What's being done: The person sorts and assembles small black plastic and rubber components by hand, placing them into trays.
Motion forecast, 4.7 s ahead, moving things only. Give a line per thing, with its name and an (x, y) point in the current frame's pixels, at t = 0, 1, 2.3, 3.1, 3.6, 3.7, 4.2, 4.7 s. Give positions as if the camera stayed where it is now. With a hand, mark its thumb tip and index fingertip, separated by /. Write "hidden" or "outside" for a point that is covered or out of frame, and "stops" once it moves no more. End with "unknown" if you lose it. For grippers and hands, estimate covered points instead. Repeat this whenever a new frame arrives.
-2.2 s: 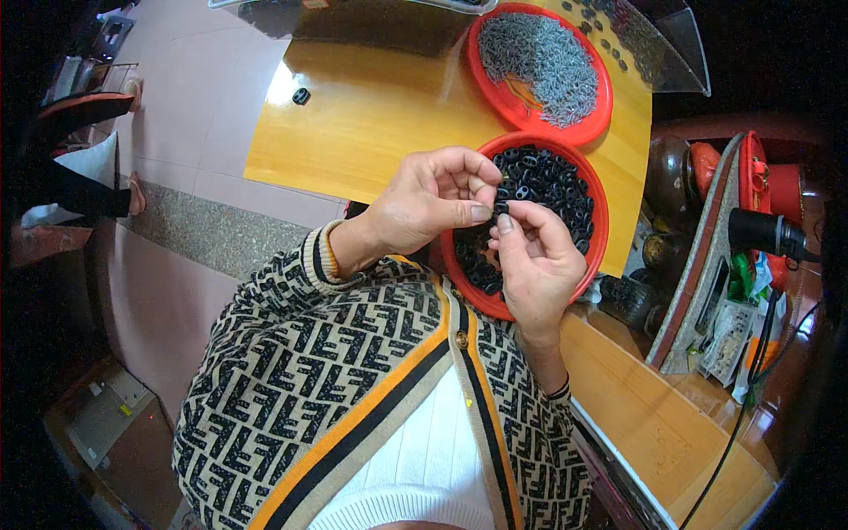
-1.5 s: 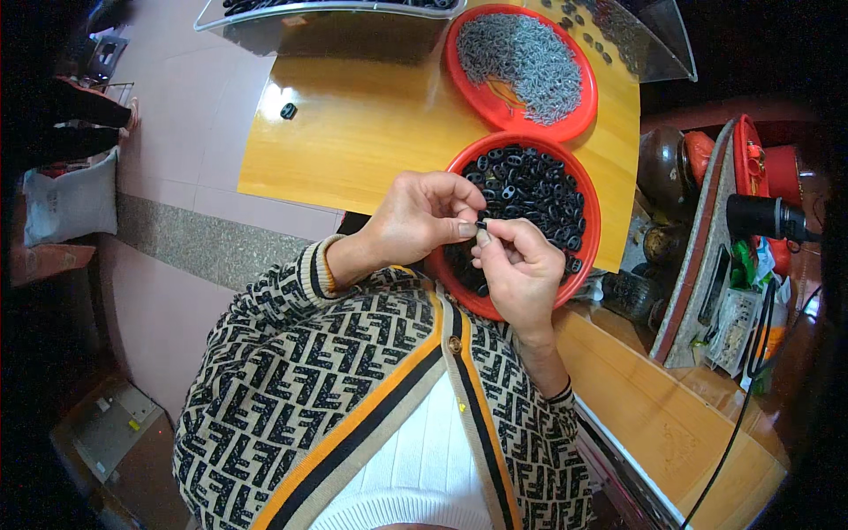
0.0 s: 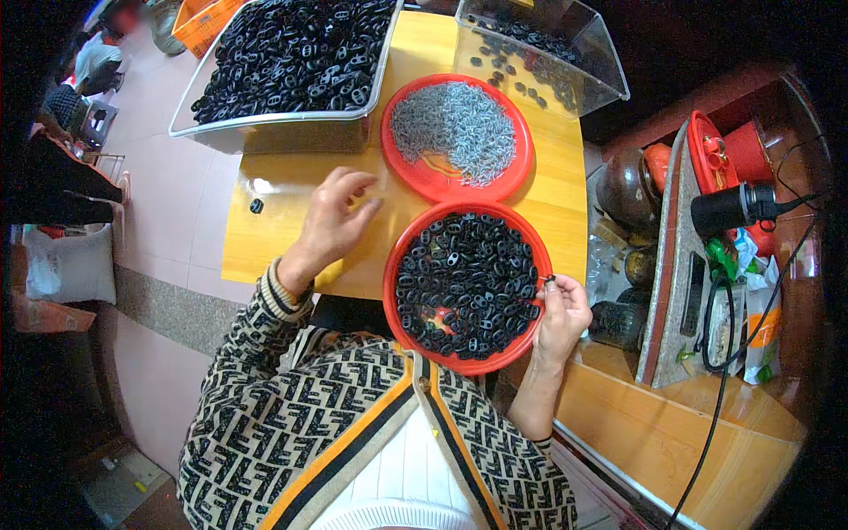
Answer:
red bowl of black plastic parts: (468, 286) (381, 261) (430, 274) stops
large clear bin of black parts: (294, 73) (294, 73) (319, 64) (316, 122) stops
small black plastic plunger: (549, 280) (477, 250) (516, 274) (518, 276) (511, 283) (501, 285) (489, 287) (482, 278)
left hand: (378, 204)/(375, 183) (312, 226)/(310, 215) (302, 111)/(287, 87) (286, 81)/(300, 89) (423, 261)/(433, 253) (432, 264)/(441, 255) (437, 271)/(448, 263) (410, 257)/(420, 244)
right hand: (551, 283)/(554, 276) (480, 254)/(480, 243) (518, 278)/(518, 267) (517, 281)/(519, 269) (509, 289)/(514, 275) (501, 291)/(504, 277) (490, 292)/(492, 279) (483, 284)/(482, 269)

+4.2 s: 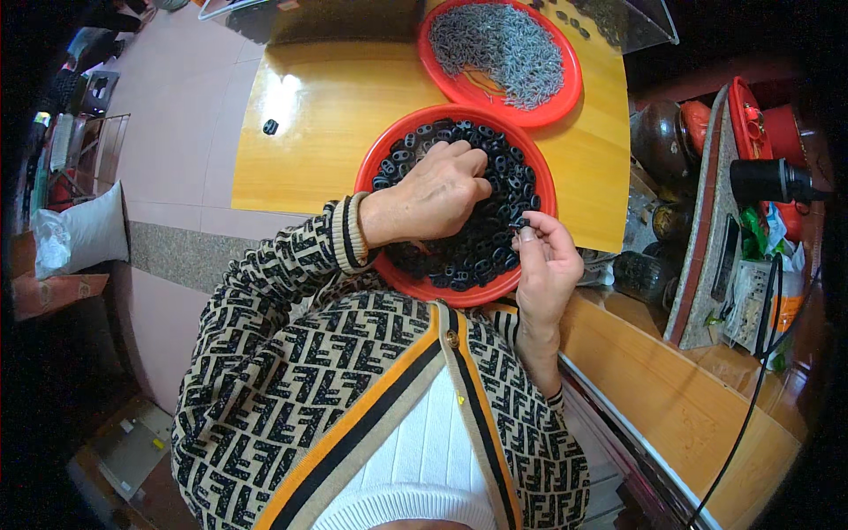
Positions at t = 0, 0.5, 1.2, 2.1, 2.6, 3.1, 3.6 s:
small black plastic plunger: (523, 224) (516, 213) (486, 202) (490, 200) (465, 208) (460, 210) (464, 228)
black oval cord-lock shell: hidden hidden (451, 203) (449, 202) (446, 206) (448, 212) (450, 222)
left hand: (463, 202)/(477, 194) (434, 185)/(445, 170) (447, 206)/(447, 192) (438, 205)/(457, 192) (436, 213)/(451, 193) (446, 221)/(452, 197) (450, 238)/(454, 219)
right hand: (524, 229)/(527, 215) (517, 220)/(517, 202) (490, 209)/(489, 193) (493, 206)/(495, 193) (467, 214)/(471, 204) (464, 216)/(463, 209) (471, 230)/(457, 216)

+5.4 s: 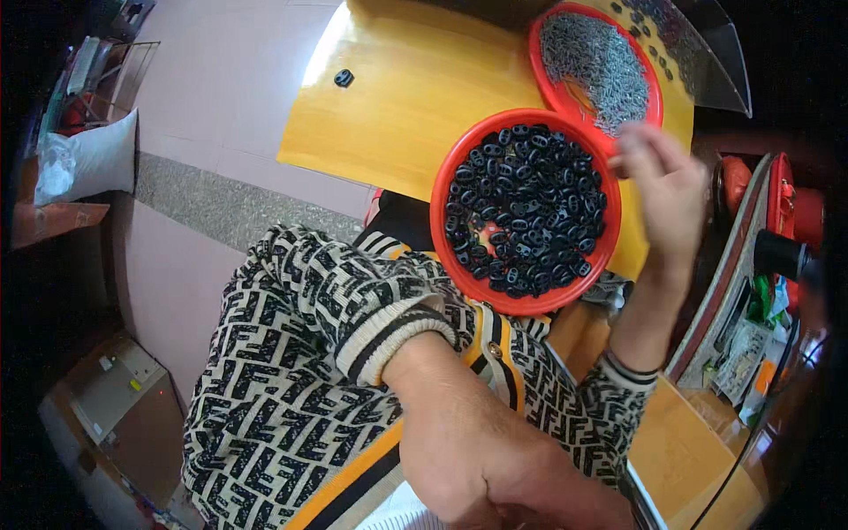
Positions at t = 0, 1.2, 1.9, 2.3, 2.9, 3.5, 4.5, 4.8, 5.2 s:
small black plastic plunger: hidden hidden (545, 233) (554, 247) (553, 248) (552, 250) (549, 233) (577, 222) (553, 224)
left hand: outside (489, 365)/(528, 343) (513, 245)/(523, 230) (540, 176)/(556, 167) (534, 191)/(541, 187) (578, 113)/(582, 114) (602, 97)/(603, 91) (574, 164)/(577, 156) (540, 220)/(553, 183)
right hand: (654, 141)/(647, 129) (512, 257)/(514, 252) (552, 234)/(548, 218) (559, 247)/(558, 234) unknown

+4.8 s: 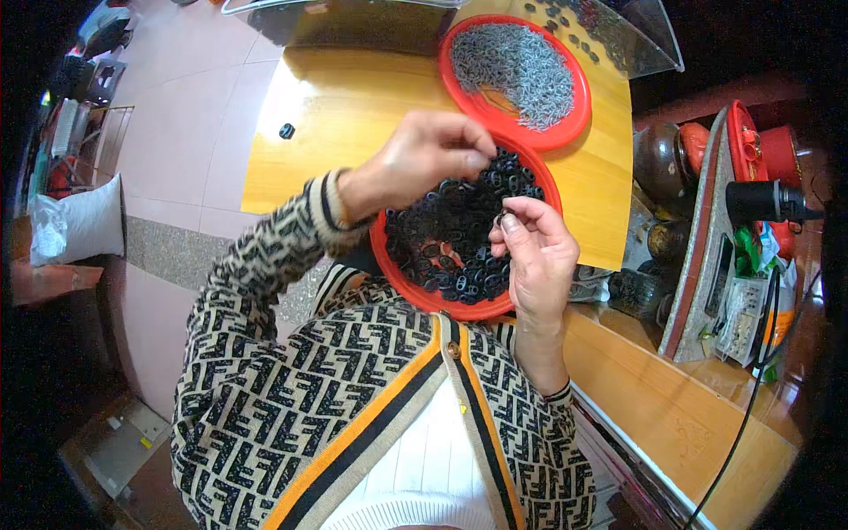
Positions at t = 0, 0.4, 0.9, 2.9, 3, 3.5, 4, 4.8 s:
small black plastic plunger: (504, 215) (474, 220) (474, 224) (495, 230) (484, 228) (477, 221) (481, 229) (469, 231)
black oval cord-lock shell: hidden hidden hidden (459, 215) (456, 222) (462, 224) (452, 226) (455, 234)
left hand: (485, 160)/(489, 153) (454, 218)/(463, 183) (456, 223)/(463, 190) (452, 214)/(464, 213) (448, 221)/(465, 222) (456, 234)/(467, 209) (452, 243)/(460, 211) (456, 251)/(463, 224)
right hand: (507, 217)/(505, 201) (476, 233)/(485, 211) (476, 236)/(483, 218) (496, 237)/(497, 226) (489, 233)/(489, 222) (482, 229)/(481, 216) (481, 234)/(486, 223) (469, 236)/(471, 228)

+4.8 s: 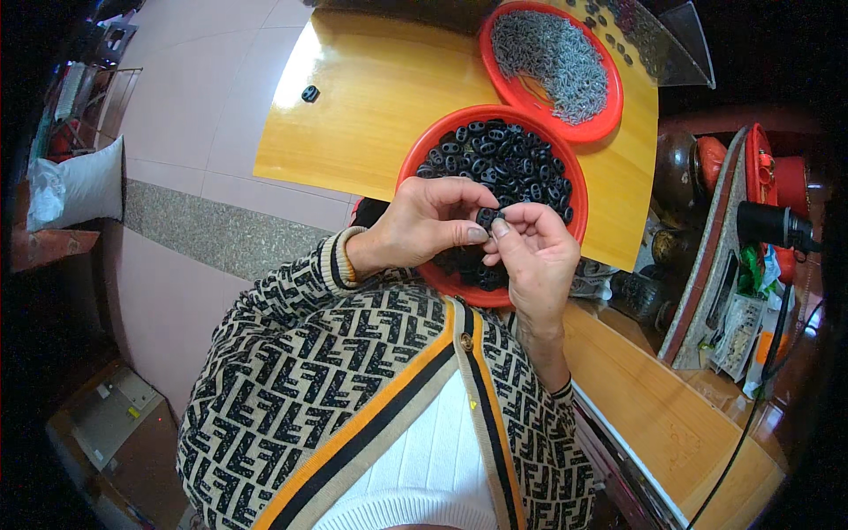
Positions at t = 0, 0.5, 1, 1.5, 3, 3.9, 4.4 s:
small black plastic plunger: (500, 216) (504, 243) (499, 243) hidden hidden hidden hidden
black oval cord-lock shell: (485, 217) (493, 237) (489, 240) (497, 217) hidden hidden hidden
left hand: (484, 235)/(494, 208) (488, 257)/(500, 232) (491, 259)/(501, 234) (488, 239)/(506, 202) (523, 98)/(531, 95) (472, 156)/(480, 147) (459, 202)/(467, 178)
right hand: (500, 220)/(501, 212) (513, 245)/(484, 229) (507, 241)/(488, 237) (509, 217)/(506, 220) (486, 221)/(487, 218) (506, 216)/(495, 204) (491, 213)/(488, 205)

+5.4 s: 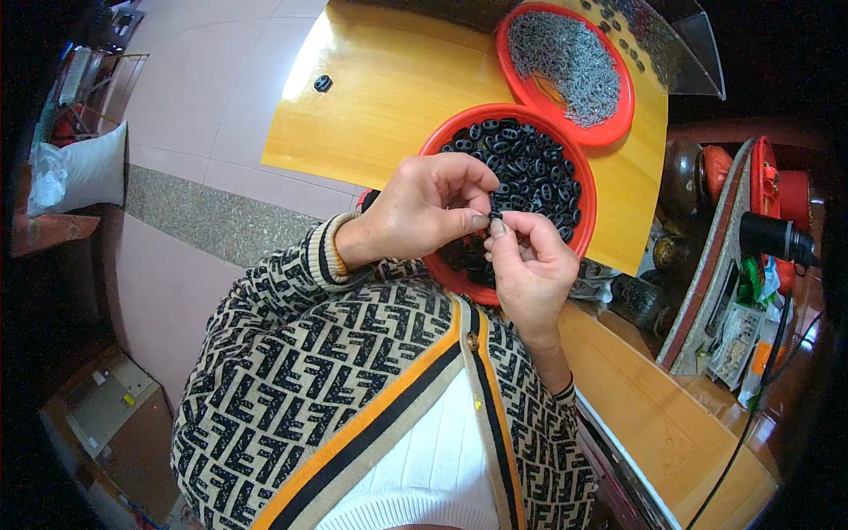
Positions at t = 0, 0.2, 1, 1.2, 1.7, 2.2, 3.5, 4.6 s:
small black plastic plunger: (496, 216) (498, 214) (503, 212) (545, 224) (536, 231) (524, 232) (496, 212) (496, 208)
black oval cord-lock shell: hidden hidden hidden hidden hidden (495, 195) (478, 210) (481, 210)
left hand: (484, 217)/(495, 187) (489, 222)/(499, 190) (491, 215)/(496, 187) (467, 182)/(475, 160) (483, 173)/(482, 166) (493, 208)/(497, 195) (469, 228)/(475, 189) (475, 227)/(479, 188)
right hand: (500, 224)/(503, 217) (502, 224)/(502, 216) (504, 223)/(508, 218) (545, 229)/(546, 221) (538, 236)/(539, 229) (528, 235)/(528, 229) (497, 218)/(500, 212) (496, 216)/(497, 214)

